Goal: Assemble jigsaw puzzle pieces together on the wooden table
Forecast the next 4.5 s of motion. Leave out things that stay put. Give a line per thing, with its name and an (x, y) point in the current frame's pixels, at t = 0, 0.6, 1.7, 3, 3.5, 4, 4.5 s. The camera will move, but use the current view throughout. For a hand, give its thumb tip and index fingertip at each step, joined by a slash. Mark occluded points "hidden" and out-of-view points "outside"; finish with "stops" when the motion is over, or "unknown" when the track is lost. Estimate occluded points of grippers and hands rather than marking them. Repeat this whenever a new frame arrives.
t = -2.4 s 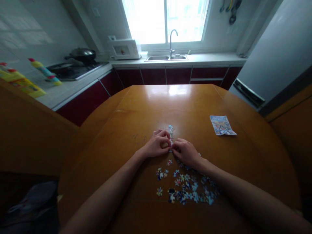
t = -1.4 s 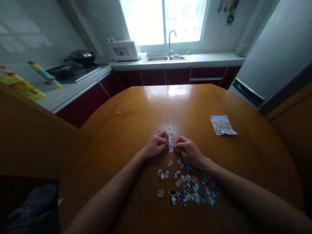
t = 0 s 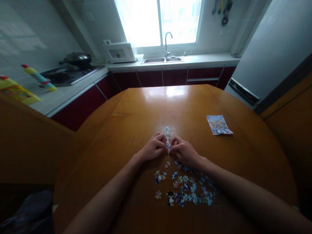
left hand: (167, 148)/(168, 153) (165, 145)/(168, 151) (160, 140)/(165, 143) stops
right hand: (174, 151)/(169, 156) (174, 150)/(170, 155) (188, 132)/(184, 133) (188, 130)/(184, 128) (203, 141)/(202, 142) (205, 152)/(204, 154) (206, 151)/(204, 153)

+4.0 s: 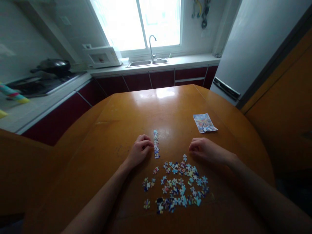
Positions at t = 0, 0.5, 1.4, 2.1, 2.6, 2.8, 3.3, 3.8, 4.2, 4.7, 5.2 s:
pale blue puzzle piece: hidden (181, 181) (181, 181) (181, 181) (181, 181) (181, 181) (180, 182) (178, 182) (179, 160) (188, 147) (190, 148)
right hand: (193, 153)/(192, 155) (194, 151)/(192, 153) (196, 156)/(195, 159) (195, 157)/(193, 160) (188, 159)/(186, 162) (188, 159)/(186, 162) (183, 190)/(185, 194) (182, 191)/(184, 196) (182, 160)/(177, 161) (188, 145)/(188, 147) (185, 168)/(185, 168)

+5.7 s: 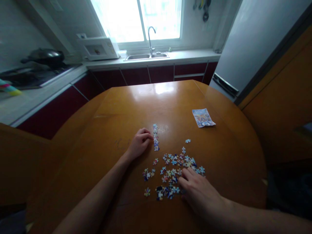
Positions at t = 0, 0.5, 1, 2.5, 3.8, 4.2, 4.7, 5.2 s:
light blue edge puzzle piece: (183, 189) (180, 156) (163, 125) (158, 125) stops
left hand: (150, 138)/(153, 141) (150, 137)/(153, 140) (155, 137)/(158, 128) (153, 128)/(156, 129) (150, 126)/(155, 124) (152, 127)/(157, 126) (151, 127)/(156, 125) (149, 126)/(153, 125)
right hand: (186, 194)/(181, 189) (180, 157)/(179, 158) (163, 123)/(163, 123) (158, 125)/(158, 123) (173, 117)/(170, 117) (165, 124)/(160, 125) (168, 121)/(162, 122) (173, 119)/(168, 118)

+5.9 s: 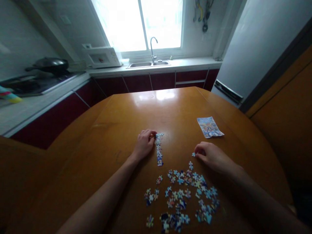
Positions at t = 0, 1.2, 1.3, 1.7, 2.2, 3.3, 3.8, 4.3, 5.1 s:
blue and white puzzle piece: hidden hidden hidden hidden hidden (190, 155) (190, 146) (184, 144) (162, 137)
right hand: (197, 155)/(196, 155) (199, 173)/(195, 178) (198, 173)/(193, 178) (200, 173)/(192, 178) (195, 174)/(194, 177) (191, 153)/(189, 155) (190, 144)/(189, 144) (184, 146)/(183, 142) (162, 137)/(161, 138)

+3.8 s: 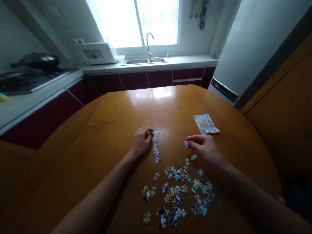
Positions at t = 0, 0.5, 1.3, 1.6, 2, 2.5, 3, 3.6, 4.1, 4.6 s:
blue and white puzzle piece: (186, 144) (180, 141) (159, 135) stops
right hand: (186, 141)/(185, 141) (180, 144)/(179, 140) (159, 135)/(158, 136) (159, 135)/(158, 138) (160, 136)/(158, 139) (163, 134)/(158, 137) (166, 130)/(161, 134) (162, 135)/(158, 138) (167, 129)/(162, 132) (162, 133)/(157, 136)

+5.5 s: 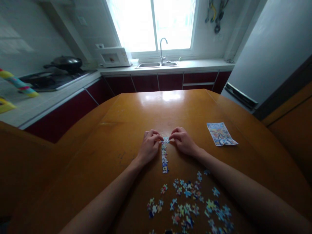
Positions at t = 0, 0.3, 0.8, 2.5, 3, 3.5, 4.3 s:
blue patterned puzzle piece: (182, 183) (182, 183) (182, 183) hidden (178, 179) (172, 145) (168, 144)
right hand: (174, 137)/(169, 141) (173, 139)/(169, 141) (179, 132)/(173, 133) unknown

